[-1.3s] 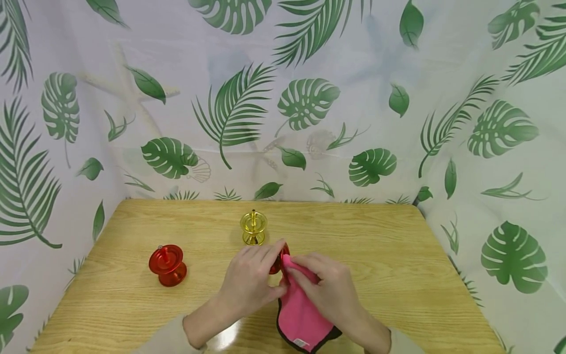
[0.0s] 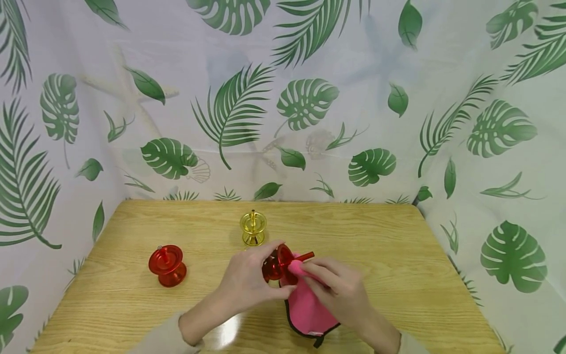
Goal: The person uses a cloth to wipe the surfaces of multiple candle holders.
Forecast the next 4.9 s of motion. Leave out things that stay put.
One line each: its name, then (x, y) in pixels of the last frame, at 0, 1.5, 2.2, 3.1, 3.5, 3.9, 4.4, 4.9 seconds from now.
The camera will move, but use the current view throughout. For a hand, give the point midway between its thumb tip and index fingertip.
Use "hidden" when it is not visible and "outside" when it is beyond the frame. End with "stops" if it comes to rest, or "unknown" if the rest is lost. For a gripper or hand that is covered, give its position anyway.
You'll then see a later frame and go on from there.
red candle holder: (276, 265) (284, 260) (288, 261) (285, 262) (286, 261) (285, 259) (283, 259) (281, 254)
pink cloth with black trim: (309, 305) (321, 292) (317, 297) (314, 297) (315, 292) (312, 296) stops
left hand: (298, 257) (293, 243) (296, 245) (295, 246) (295, 245) (295, 243) (293, 244) (291, 240)
right hand: (308, 263) (330, 257) (317, 257) (312, 257) (318, 254) (313, 255) (308, 255) (316, 255)

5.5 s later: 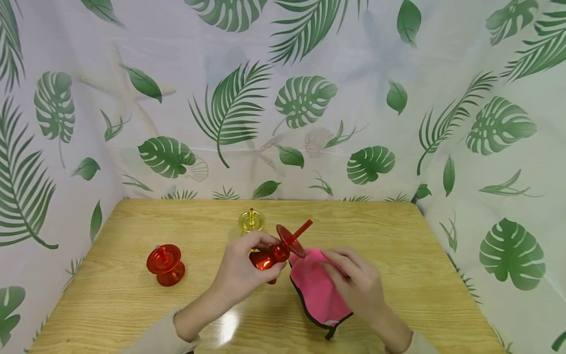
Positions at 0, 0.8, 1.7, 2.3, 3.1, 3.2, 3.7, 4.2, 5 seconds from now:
red candle holder: (279, 252) (288, 283) (287, 283) (282, 272) (283, 275) (284, 277) (284, 280) (280, 274) (283, 278)
pink cloth with black trim: (317, 288) (324, 278) (320, 280) (315, 252) (305, 259) (311, 272) (313, 274) (310, 252) (304, 265)
left hand: (290, 249) (297, 274) (296, 274) (293, 267) stops
right hand: (327, 252) (321, 239) (313, 254) (312, 270) (310, 257) (310, 256) (308, 258) (306, 277) (306, 258)

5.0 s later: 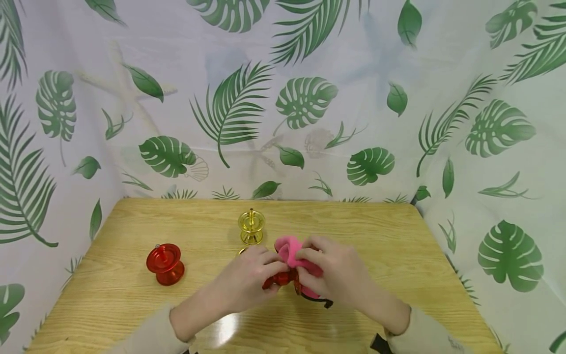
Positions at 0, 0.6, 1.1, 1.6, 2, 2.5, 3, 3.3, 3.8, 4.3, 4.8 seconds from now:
red candle holder: (283, 278) (285, 281) (280, 256) (287, 244) (292, 245) (291, 247) (290, 253) (291, 255) (289, 250) (287, 250) (295, 257)
pink cloth with black trim: (304, 265) (320, 280) (319, 262) (315, 267) (311, 275) (310, 277) (313, 281) (317, 282) (313, 272) (310, 277) (322, 292)
left hand: (291, 268) (293, 272) (290, 253) (296, 238) (300, 238) (297, 233) (293, 237) (297, 240) (296, 237) (295, 236) (301, 242)
right hand: (306, 258) (311, 243) (330, 226) (331, 230) (324, 235) (319, 238) (318, 239) (318, 241) (312, 250) (309, 253) (321, 241)

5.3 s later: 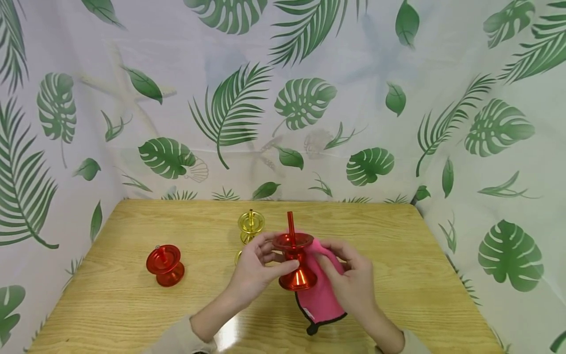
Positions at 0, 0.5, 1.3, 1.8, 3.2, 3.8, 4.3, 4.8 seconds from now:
red candle holder: (295, 257) (285, 250) (293, 254) (294, 258) (289, 256) (293, 257) (295, 260) (288, 255)
pink cloth with black trim: (322, 286) (308, 267) (319, 287) (317, 289) (315, 285) (319, 292) (320, 289) (310, 269)
left hand: (301, 242) (291, 237) (293, 238) (300, 241) (295, 241) (297, 241) (300, 245) (294, 242)
right hand: (322, 243) (304, 255) (321, 242) (319, 243) (314, 250) (320, 243) (320, 247) (308, 263)

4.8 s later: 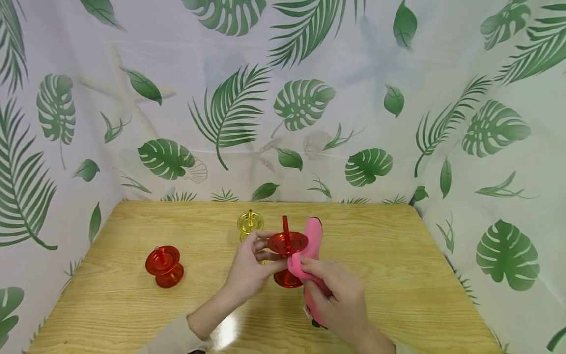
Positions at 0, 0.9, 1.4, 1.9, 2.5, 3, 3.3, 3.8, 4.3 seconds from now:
red candle holder: (287, 256) (267, 252) (211, 227) (168, 209) (161, 218) (170, 229) (174, 231) stops
pink cloth with black trim: (310, 268) (316, 286) (316, 283) (317, 283) (318, 282) (317, 282) (314, 278) (307, 253) (315, 249)
left hand: (293, 242) (273, 238) (221, 216) (182, 201) (177, 209) (185, 221) (188, 223) (191, 223) (179, 223)
right hand: (307, 263) (323, 246) (325, 241) (326, 241) (327, 240) (326, 240) (324, 235) (322, 216) (334, 214)

